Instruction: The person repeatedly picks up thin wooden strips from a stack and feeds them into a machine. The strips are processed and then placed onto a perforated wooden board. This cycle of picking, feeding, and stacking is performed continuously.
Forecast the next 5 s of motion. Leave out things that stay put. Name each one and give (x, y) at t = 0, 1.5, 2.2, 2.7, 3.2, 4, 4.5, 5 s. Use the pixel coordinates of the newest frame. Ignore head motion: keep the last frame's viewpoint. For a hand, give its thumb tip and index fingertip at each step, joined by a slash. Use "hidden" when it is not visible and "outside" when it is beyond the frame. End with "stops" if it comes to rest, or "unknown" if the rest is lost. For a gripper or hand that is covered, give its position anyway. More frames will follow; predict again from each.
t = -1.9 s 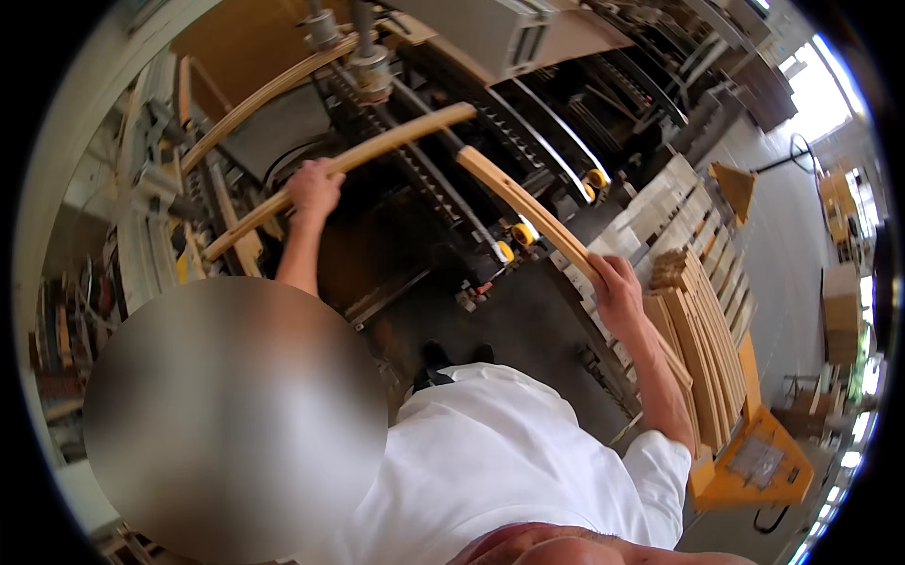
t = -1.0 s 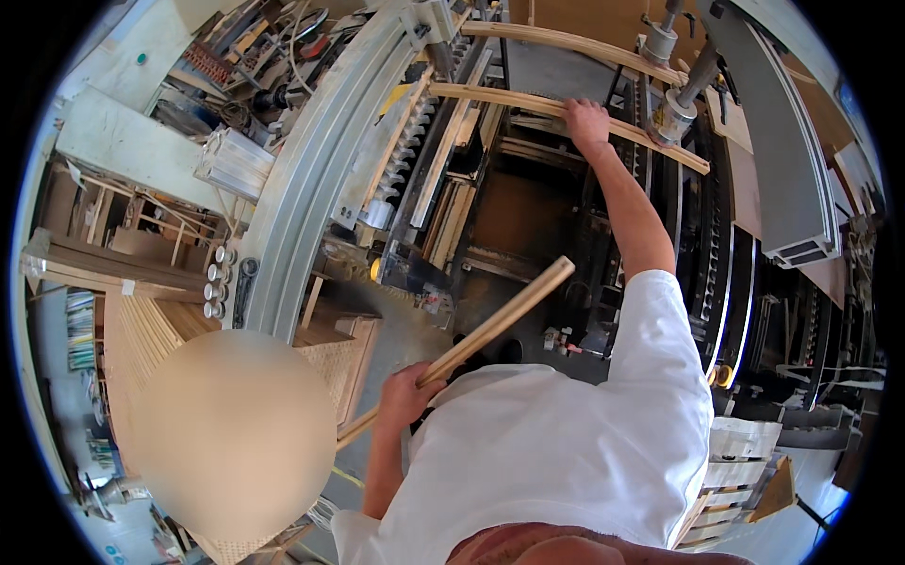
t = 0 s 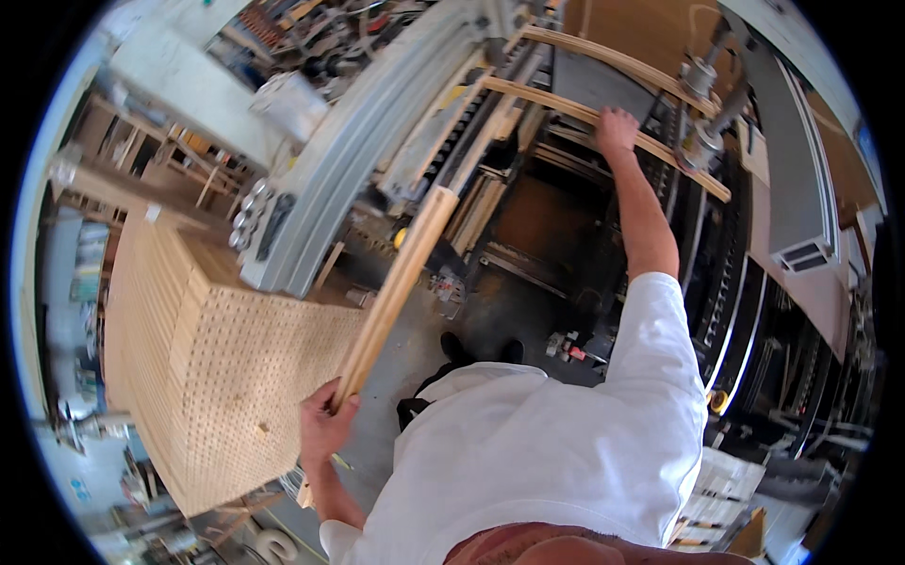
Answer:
curved wooden strip: (365, 346) (171, 371) hidden hidden hidden hidden hidden hidden
curved wooden strip: (614, 126) (627, 122) (627, 122) (627, 122) (627, 122) (615, 141) (498, 331) (464, 368)
curved wooden strip: hidden hidden outside outside outside (642, 423) (635, 189) (623, 133)
left hand: (358, 398)/(352, 388) (169, 354)/(165, 327) (177, 360)/(164, 336) (443, 432)/(448, 408) (516, 393)/(528, 372) (613, 155)/(617, 134) (513, 356)/(523, 338) (466, 382)/(463, 361)
right hand: (605, 121)/(607, 118) (508, 422)/(512, 413) (545, 497)/(556, 490) outside outside (624, 453)/(645, 449) (613, 176)/(619, 164) (609, 128)/(612, 122)

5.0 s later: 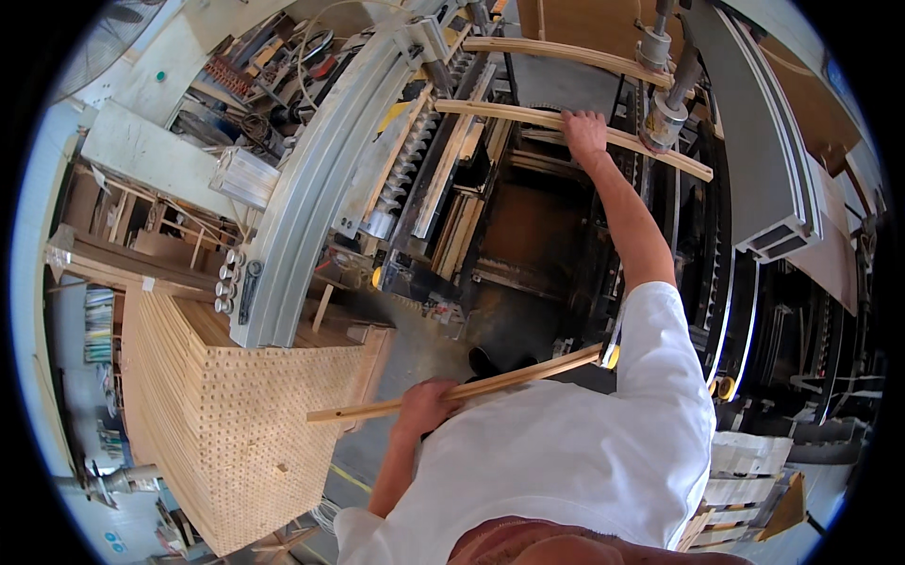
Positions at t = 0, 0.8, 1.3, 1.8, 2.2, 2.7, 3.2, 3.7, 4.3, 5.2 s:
curved wooden strip: (455, 391) (392, 427) (191, 479) (179, 428) (169, 410) hidden hidden hidden hidden hidden
curved wooden strip: (580, 126) (572, 121) (568, 109) (568, 109) (568, 109) (568, 109) (568, 109) (568, 109) (568, 109) (567, 121)
curved wooden strip: hidden hidden hidden hidden hidden outside outside outside outside (635, 461)
left hand: (460, 405)/(455, 385) (393, 442)/(383, 421) (217, 512)/(217, 501) (162, 409)/(167, 420) (150, 383)/(160, 395) (199, 442)/(182, 421) (184, 399)/(166, 386) (425, 440)/(426, 419) (474, 439)/(474, 423) (571, 142)/(570, 108)
right hand: (565, 124)/(567, 117) (557, 120)/(559, 114) (472, 166)/(474, 151) (417, 356)/(420, 345) (492, 410)/(498, 401) (512, 461)/(519, 450) (574, 508)/(581, 499) outside outside (625, 496)/(638, 483)

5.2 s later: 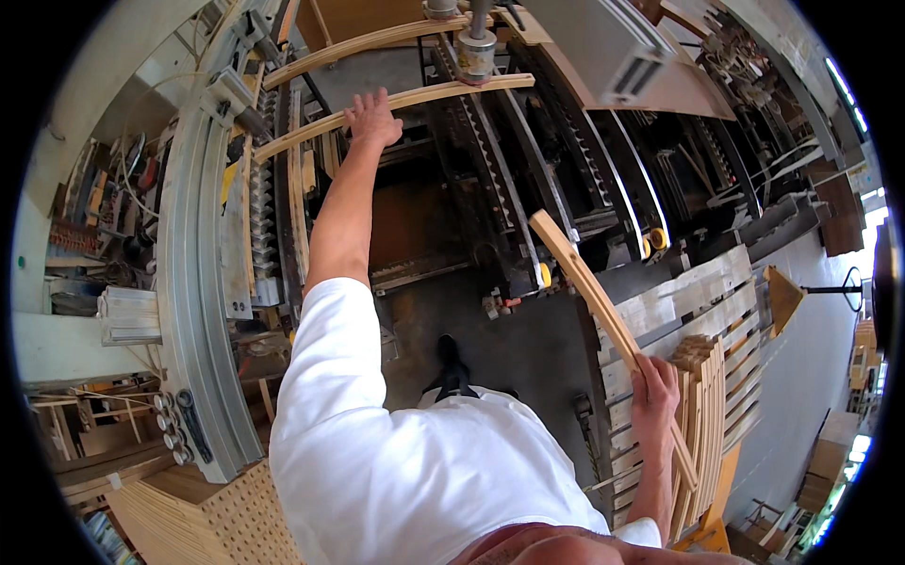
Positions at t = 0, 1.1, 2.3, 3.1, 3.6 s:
curved wooden strip: (385, 103) (408, 398) outside outside hidden
curved wooden strip: (625, 343) (391, 100) (373, 123) (373, 123) hidden
left hand: (397, 119)/(382, 91) (421, 417)/(402, 408) outside outside outside
right hand: (641, 375)/(643, 357) (381, 107)/(379, 100) (327, 159)/(326, 135) (422, 438)/(407, 413) (480, 446)/(475, 422)

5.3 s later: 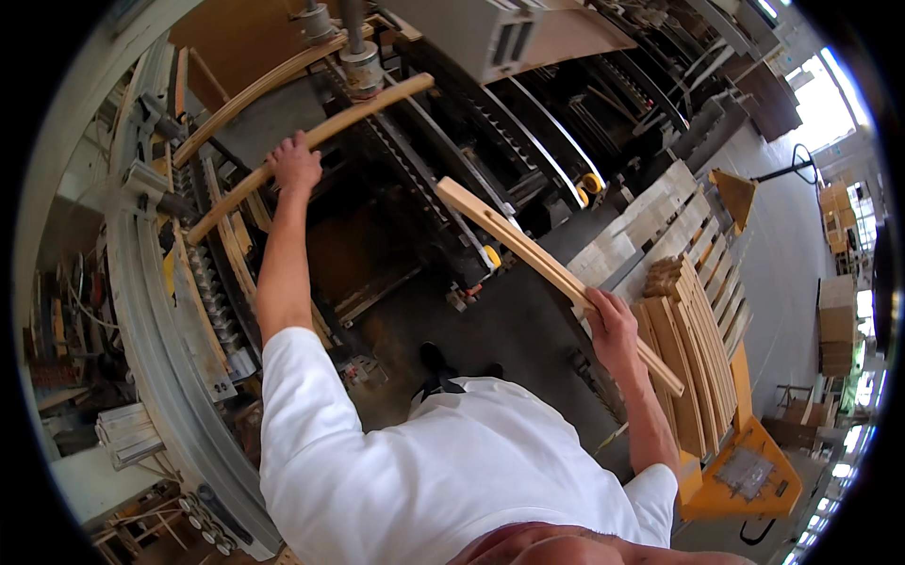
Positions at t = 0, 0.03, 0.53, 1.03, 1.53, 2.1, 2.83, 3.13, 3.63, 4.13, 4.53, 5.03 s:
curved wooden strip: (300, 145) (305, 150) (396, 356) (407, 396) (394, 413) outside outside outside hidden hidden hidden hidden
curved wooden strip: (568, 284) (562, 275) (358, 170) (300, 139) (297, 139) (286, 147) (399, 192) (399, 192) (399, 192) (399, 192) (399, 192) (309, 147)
curved wooden strip: hidden hidden hidden hidden hidden hidden hidden hidden hidden (667, 395) (655, 377) (626, 342)
left hand: (317, 155)/(305, 136) (320, 157)/(308, 140) (436, 343)/(423, 325) (427, 401)/(405, 392) (412, 407)/(392, 406) outside outside outside outside (524, 438)/(519, 429) (510, 376)/(507, 368) (308, 170)/(290, 151)
right hand: (593, 311)/(591, 291) (588, 301)/(583, 281) (351, 172)/(336, 165) (300, 146)/(300, 138) (293, 148)/(293, 141) (285, 145)/(282, 128) (368, 410)/(361, 407) (416, 397)/(410, 390) (494, 400)/(488, 393) (648, 377)/(655, 365) (654, 386)/(660, 374) (630, 365)/(636, 347)

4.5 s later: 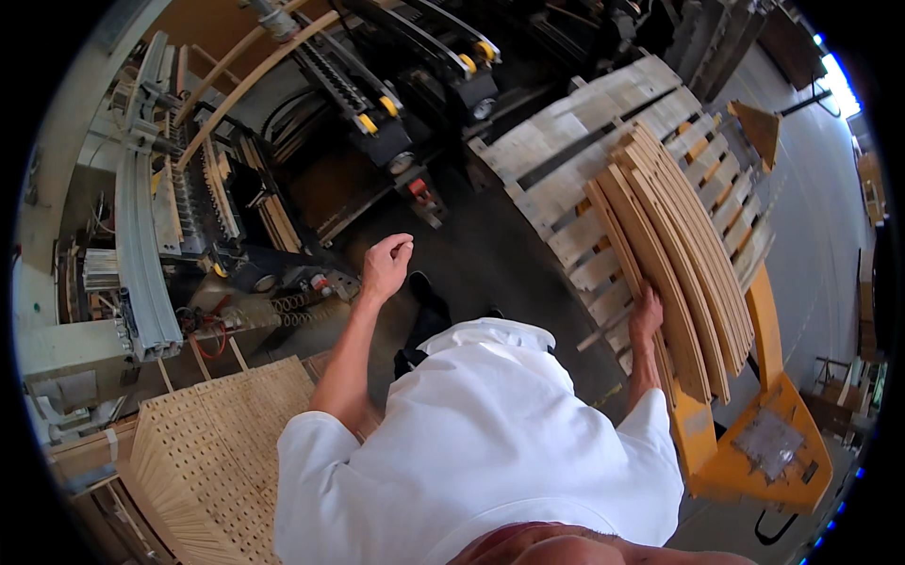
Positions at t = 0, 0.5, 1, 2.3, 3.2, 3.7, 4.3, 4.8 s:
curved wooden strip: (247, 82) (232, 82) (219, 116) (232, 232) outside outside hidden hidden
curved wooden strip: (636, 282) (544, 200) (345, 83) (254, 88) (247, 86) stops
left hand: (409, 245)/(409, 238) (257, 105)/(245, 96) (287, 123)/(280, 120) (310, 274)/(302, 276) outside outside outside (334, 325)/(333, 316)
right hand: (639, 295)/(645, 280) (555, 231)/(558, 206) (365, 88)/(347, 76) (248, 97)/(247, 96) (217, 163)/(213, 155) (304, 263)/(302, 253) (363, 273)/(361, 260) (567, 237)/(572, 219)

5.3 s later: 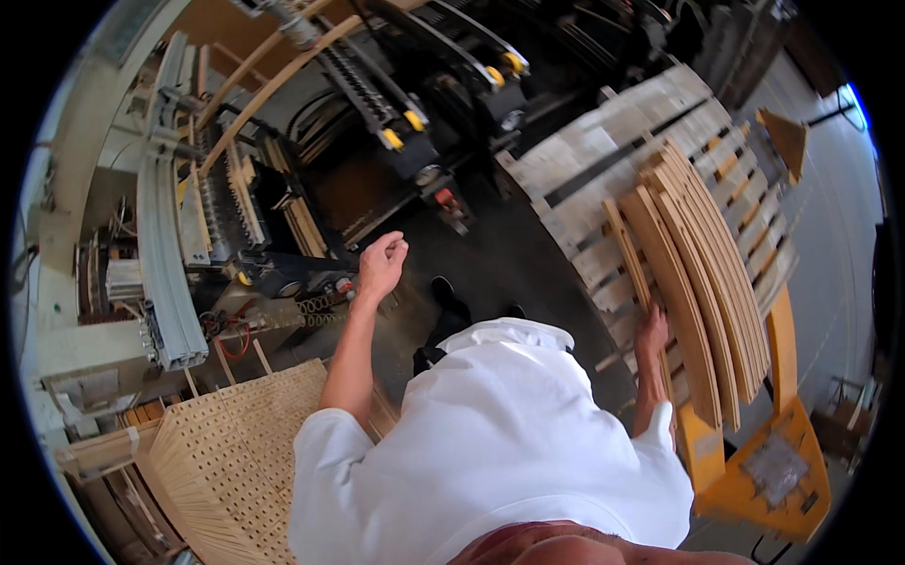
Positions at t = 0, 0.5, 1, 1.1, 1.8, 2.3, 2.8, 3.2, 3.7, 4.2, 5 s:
curved wooden strip: (269, 88) (272, 97) (306, 143) (309, 186) (311, 267) (301, 286) (224, 419) outside outside hidden hidden
curved wooden strip: (646, 304) (530, 195) (336, 89) (310, 89) (266, 97) (267, 101) (261, 100) stops
left hand: (403, 244)/(398, 234) (280, 118)/(264, 105) (307, 144)/(300, 135) (329, 170)/(320, 166) (321, 270)/(312, 272) (313, 291)/(303, 293) (264, 455)/(264, 459) outside outside outside (406, 274)/(402, 263)
right hand: (648, 319)/(652, 300) (553, 228)/(552, 198) (381, 98)/(362, 83) (344, 93)/(326, 85) (267, 105)/(264, 104) (264, 110)/(260, 107) (250, 111)/(247, 98) (248, 215)/(244, 209) (362, 263)/(359, 253) (408, 282)/(406, 276) (685, 303)/(692, 290)

